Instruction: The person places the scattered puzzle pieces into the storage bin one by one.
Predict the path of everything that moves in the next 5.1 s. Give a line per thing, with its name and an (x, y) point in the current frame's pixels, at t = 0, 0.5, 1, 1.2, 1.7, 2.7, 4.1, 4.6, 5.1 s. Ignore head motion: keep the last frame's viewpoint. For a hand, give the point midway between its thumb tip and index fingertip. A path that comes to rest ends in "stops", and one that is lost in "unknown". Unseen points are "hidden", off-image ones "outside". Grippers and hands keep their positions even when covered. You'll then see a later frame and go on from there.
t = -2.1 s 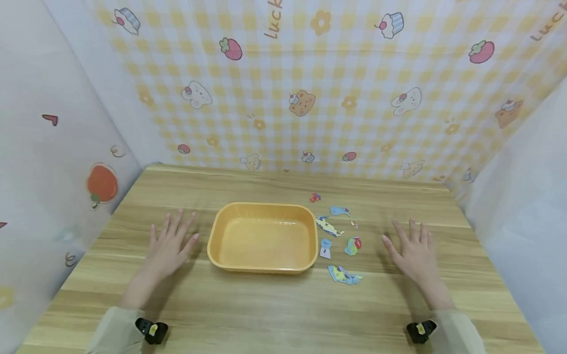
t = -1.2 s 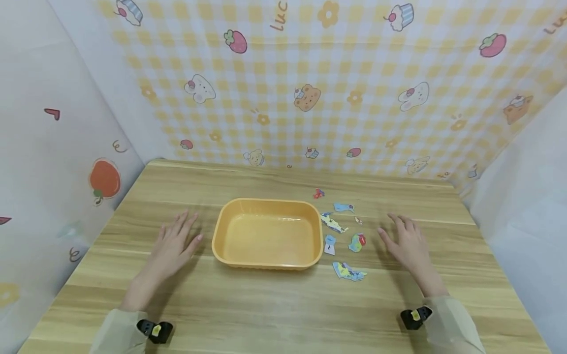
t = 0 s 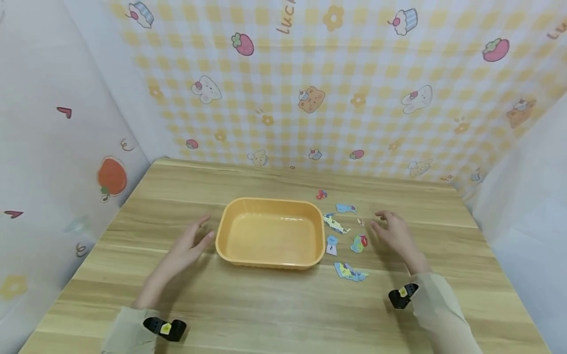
light blue puzzle piece with red spot: (346, 208) (346, 208) (346, 208) (346, 208) (346, 208) (343, 207) (341, 201) (325, 195) (303, 193)
left hand: (206, 226) (213, 229) stops
right hand: (372, 219) (368, 218) (361, 211) (357, 210) (350, 208) (347, 211) (344, 206) (328, 201) (305, 200)

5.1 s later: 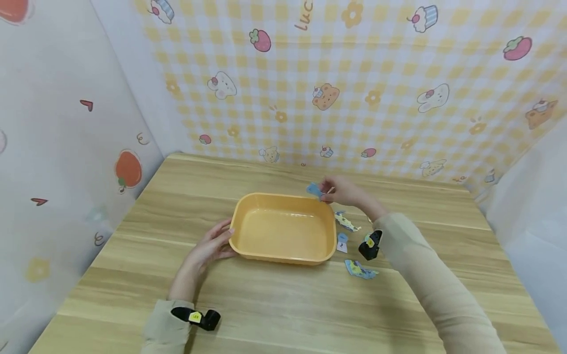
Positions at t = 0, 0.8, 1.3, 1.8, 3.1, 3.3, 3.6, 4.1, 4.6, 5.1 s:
light blue puzzle piece with red spot: (315, 190) (285, 202) (277, 204) (268, 210) (263, 217) stops
right hand: (317, 197) (288, 204) (279, 204) (269, 210) (266, 212) (274, 205) (296, 192) (322, 184) (333, 186) (331, 188)

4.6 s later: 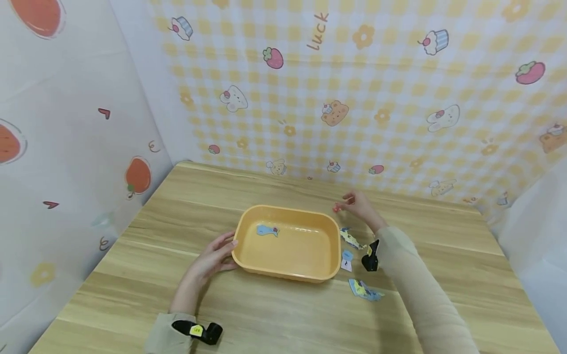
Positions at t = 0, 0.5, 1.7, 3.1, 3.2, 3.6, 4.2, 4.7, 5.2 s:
small red puzzle piece: (338, 207) (339, 207) (337, 205) (334, 210) (332, 210) (322, 206) (297, 222) (290, 228) (289, 236)
right hand: (339, 202) (337, 204) (330, 206) (336, 206) (333, 207) (324, 204) (298, 222) (291, 227) (292, 231)

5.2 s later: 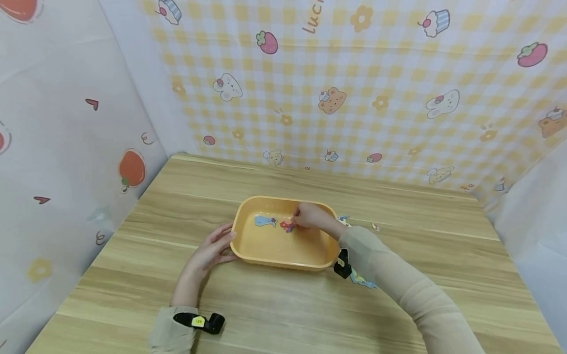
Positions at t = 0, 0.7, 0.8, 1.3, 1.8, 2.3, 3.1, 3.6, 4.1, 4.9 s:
long yellow and white puzzle piece: (346, 221) (346, 221) (346, 221) (346, 221) (352, 229) (351, 226) (340, 208) (317, 215) (311, 230) (308, 232)
right hand: (290, 221) (331, 197) (337, 201) (343, 221) (342, 224) (340, 220) (331, 198) (309, 207) (303, 223) (304, 222)

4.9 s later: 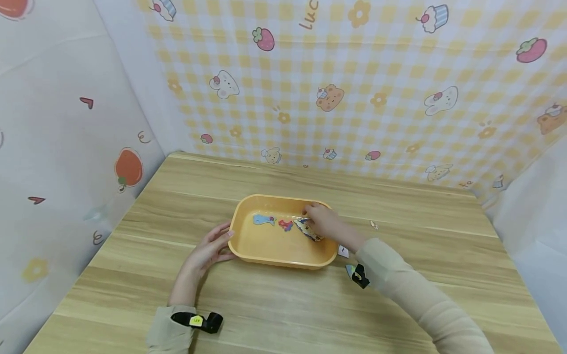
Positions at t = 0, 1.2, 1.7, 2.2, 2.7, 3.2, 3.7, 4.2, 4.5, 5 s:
tiny white and orange puzzle piece: (374, 225) (374, 225) (372, 223) (366, 222) (338, 210) (314, 209) (276, 219) (251, 229) stops
right hand: (302, 220) (370, 217) (371, 226) (365, 223) (337, 211) (312, 210) (276, 219) (250, 229) (251, 224) (286, 206)

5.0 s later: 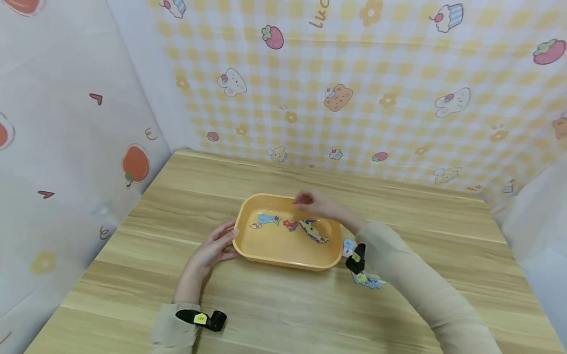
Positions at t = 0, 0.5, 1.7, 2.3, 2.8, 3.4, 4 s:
blue and lilac puzzle piece: (349, 248) (349, 248) (349, 247) (349, 249) (350, 247) (354, 239) (359, 212)
right hand: (291, 206) (340, 211) (343, 248) (344, 250) (343, 248) (350, 236) (359, 215)

